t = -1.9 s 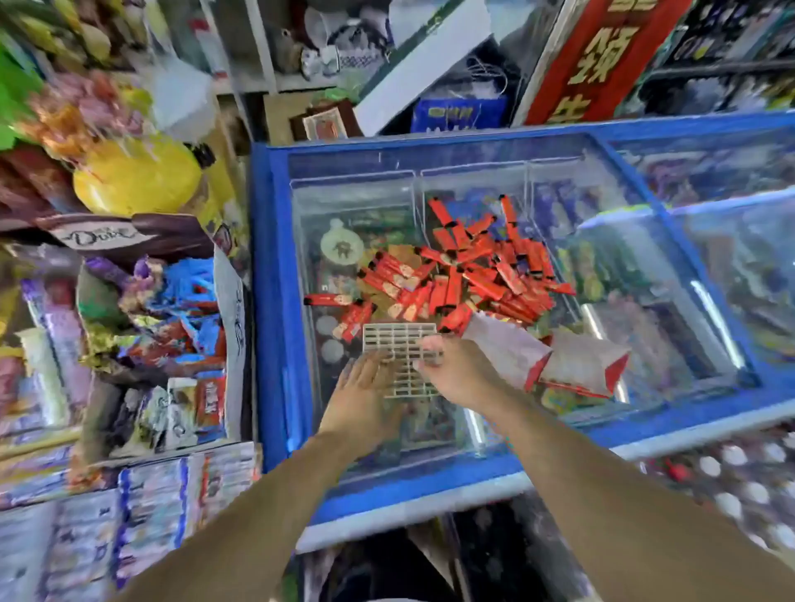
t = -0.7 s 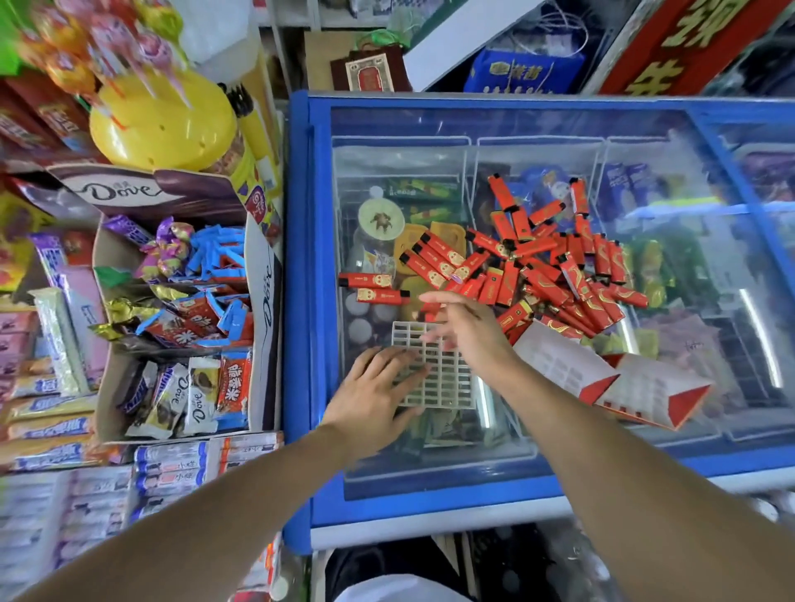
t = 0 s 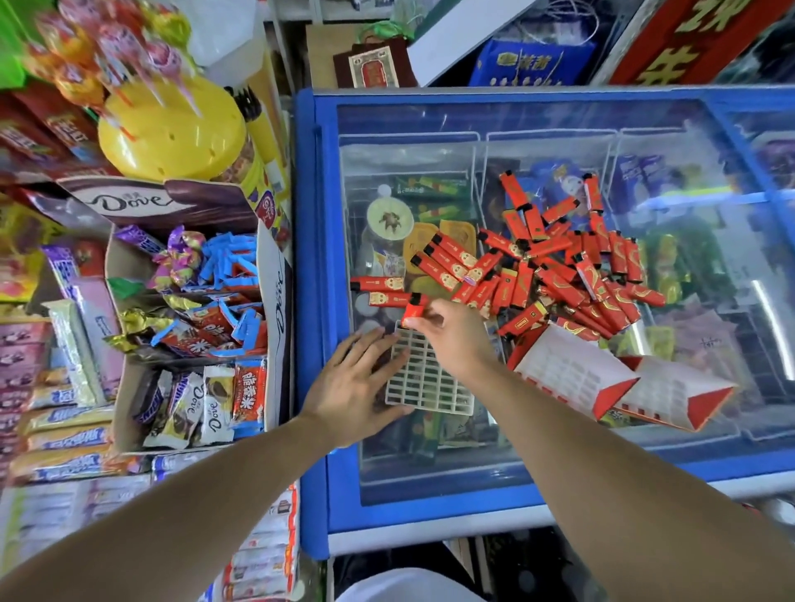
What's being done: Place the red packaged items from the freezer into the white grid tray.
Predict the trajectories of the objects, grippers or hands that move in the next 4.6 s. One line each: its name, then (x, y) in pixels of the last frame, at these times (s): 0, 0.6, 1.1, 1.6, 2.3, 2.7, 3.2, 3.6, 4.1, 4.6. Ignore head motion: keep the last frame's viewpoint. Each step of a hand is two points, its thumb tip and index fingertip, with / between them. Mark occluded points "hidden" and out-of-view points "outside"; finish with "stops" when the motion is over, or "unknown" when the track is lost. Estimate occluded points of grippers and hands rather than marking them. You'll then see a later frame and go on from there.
red lighter: (414, 309) (398, 326) stops
red lighter: (482, 292) (482, 292) (485, 290) (484, 281) (419, 322) stops
red lighter: (435, 272) (435, 272) (435, 272) (435, 272) (435, 272) (435, 272) (430, 266) (442, 306) (436, 325) (432, 322)
right hand: (404, 319)/(414, 324) (445, 332)/(430, 291) (479, 296)/(493, 273) (477, 294)/(487, 269) (415, 326)/(417, 313) (457, 300)/(437, 278) (438, 277)/(440, 268) (431, 317)/(431, 309) (427, 332)/(429, 319) (448, 266)/(454, 254)

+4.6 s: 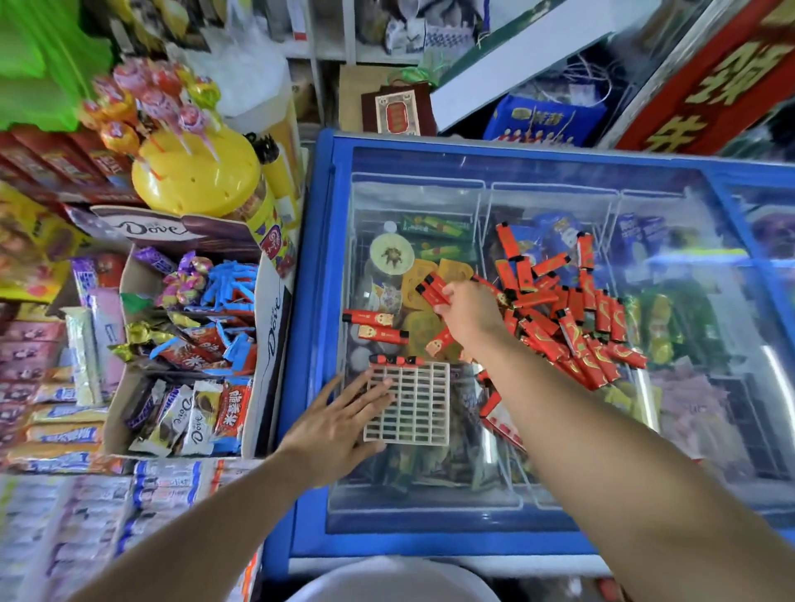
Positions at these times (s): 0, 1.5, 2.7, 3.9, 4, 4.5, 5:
red lighter: (431, 295) (429, 358) stops
red lighter: (440, 285) (439, 284) (449, 359) hidden hidden hidden hidden
red lighter: (383, 334) (383, 334) (383, 334) (384, 348) (379, 370) (375, 367) (375, 364)
left hand: (386, 438)/(390, 387) (390, 479)/(392, 391) (390, 479)/(392, 391) (387, 471)/(387, 383) stops
right hand: (437, 307)/(444, 296) (447, 293)/(450, 273) (443, 369)/(446, 346) (400, 342)/(395, 329) (390, 367)/(389, 353) (376, 381)/(380, 364) (376, 378)/(378, 366)

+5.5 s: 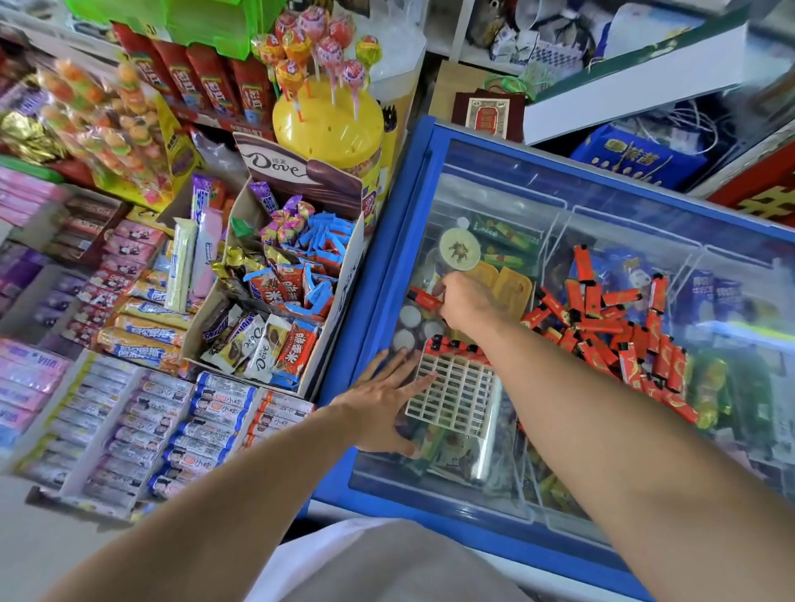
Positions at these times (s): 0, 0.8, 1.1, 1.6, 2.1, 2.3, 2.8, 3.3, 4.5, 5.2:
red lighter: (426, 299) (456, 360) (455, 355) (464, 359) stops
red lighter: (531, 322) (531, 322) (531, 322) (531, 322) (530, 303) (540, 287) (475, 358) (474, 357) (484, 369) (484, 369)
red lighter: (505, 344) (505, 344) (505, 344) (505, 344) (505, 344) (505, 344) (505, 344) (505, 344) (516, 378) (505, 370)
left hand: (420, 449)/(435, 367) (423, 454)/(436, 370) (423, 454)/(437, 370) (422, 455)/(436, 369) (424, 454)/(437, 368) (425, 453)/(436, 369) (424, 454)/(436, 369) (425, 455)/(435, 368) (422, 449)/(435, 369) (421, 411)/(420, 357)
right hand: (447, 309)/(442, 300) (464, 365)/(464, 349) (457, 363)/(460, 354) (478, 347)/(472, 330) (517, 316)/(536, 312) (524, 295)/(550, 268) (480, 373)/(487, 358) (479, 373)/(475, 352) (516, 376)/(517, 356) (496, 370)/(503, 366)

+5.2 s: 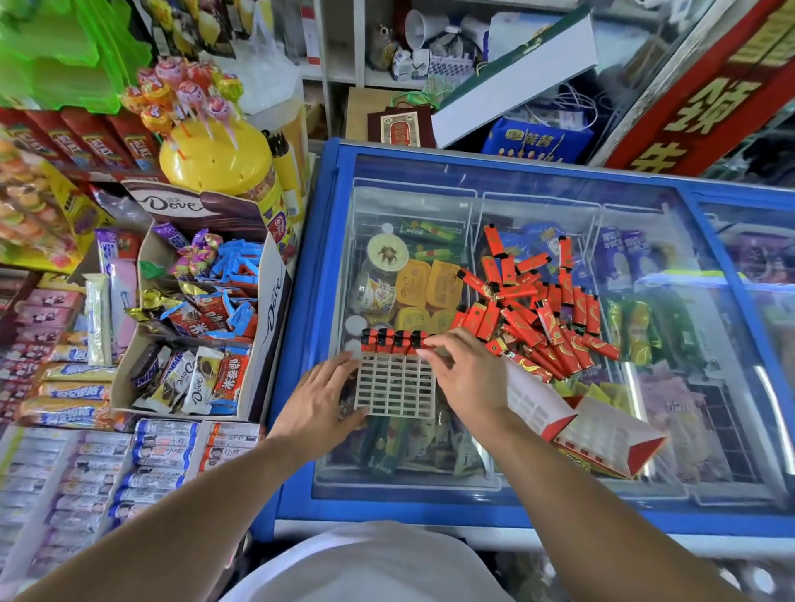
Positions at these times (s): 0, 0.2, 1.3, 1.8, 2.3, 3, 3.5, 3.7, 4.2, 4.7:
red and white cardboard box: (532, 400) (532, 400) (532, 400) (532, 400) (515, 417) (462, 381) (472, 385) stops
red lighter: (457, 319) (462, 325) (459, 327) (435, 350) (424, 352) stops
left hand: (367, 406)/(356, 356) (391, 397)/(386, 337) (411, 390)/(420, 323) (401, 459)/(409, 394) (390, 450)/(407, 393) (380, 444)/(393, 388) (404, 449)/(432, 393) (413, 457)/(430, 394) (419, 469)/(428, 395) (418, 476)/(430, 397)
right hand: (422, 349)/(429, 344) (468, 317)/(467, 310) (455, 322)/(460, 310) (436, 357)/(442, 346) (464, 352)/(474, 332) (482, 354)/(460, 340) (547, 319)/(563, 310) (536, 313)/(552, 300) (506, 317)/(515, 307) (521, 342)/(515, 321)

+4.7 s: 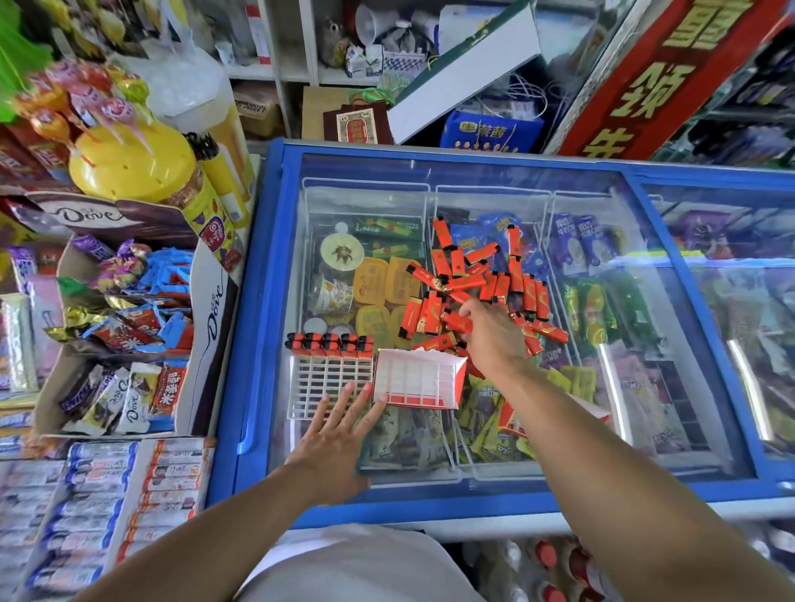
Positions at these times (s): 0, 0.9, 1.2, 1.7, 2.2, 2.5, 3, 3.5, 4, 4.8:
red and white cardboard box: (547, 416) (547, 416) (560, 431) (510, 394) (510, 390) (502, 390) stops
red lighter with gold top: (460, 321) (552, 345) (540, 392) (483, 367) (475, 376) (476, 369) stops
red lighter with gold top: hidden hidden hidden hidden hidden hidden (459, 330) (439, 315) (403, 369) (387, 363)
left hand: (372, 475)/(380, 394) (384, 454)/(382, 384) (393, 455)/(398, 390) (436, 467)/(465, 416) (433, 473)/(468, 423) (438, 474)/(468, 425) (421, 462)/(436, 404) (407, 463)/(421, 402) (376, 457)/(390, 411) (367, 450)/(377, 390)
right hand: (471, 332)/(464, 312) (544, 348)/(550, 352) (532, 402)/(532, 391) (478, 375)/(477, 365) (480, 380)/(475, 364) (482, 373)/(482, 366) (474, 344)/(469, 343) (432, 316)/(439, 293) (398, 373)/(399, 360) (388, 370)/(394, 354)

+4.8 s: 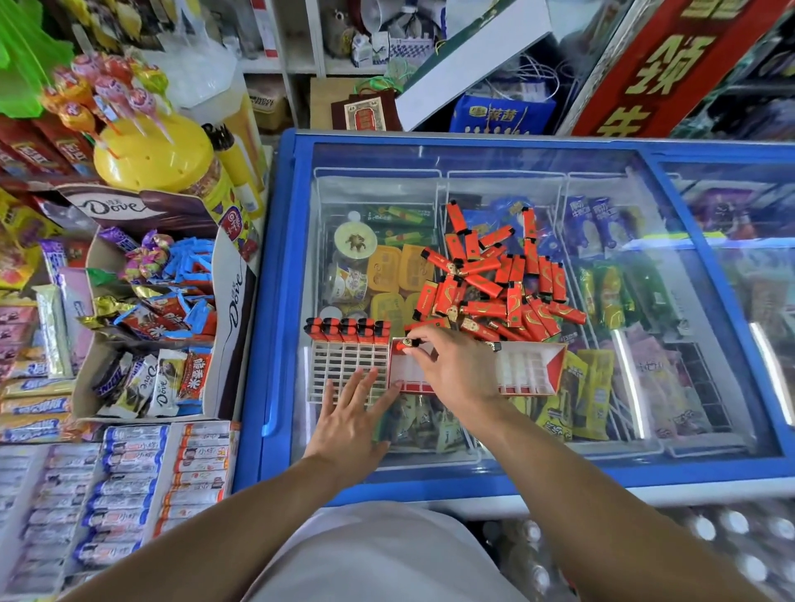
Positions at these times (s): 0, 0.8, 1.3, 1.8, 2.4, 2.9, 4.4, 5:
red lighter with gold top: (405, 345) (510, 351) (506, 347) (506, 347) (506, 347) (506, 347) (506, 347) hidden
red lighter with gold top: hidden (548, 316) (540, 308) (529, 306) (509, 314) (527, 347) (516, 349) hidden
left hand: (387, 431)/(396, 373) (399, 436)/(400, 373) (403, 436)/(399, 370) (407, 440)/(398, 371) (404, 443)/(398, 372) (403, 439)/(399, 375) (399, 446)/(398, 374) (399, 446)/(396, 373)
right hand: (407, 352)/(412, 337) (510, 356)/(511, 344) (528, 317)/(541, 304) (535, 314)/(540, 311) (510, 317)/(513, 299) (526, 354)/(527, 342) (475, 316)/(473, 298) (438, 332)/(430, 322)

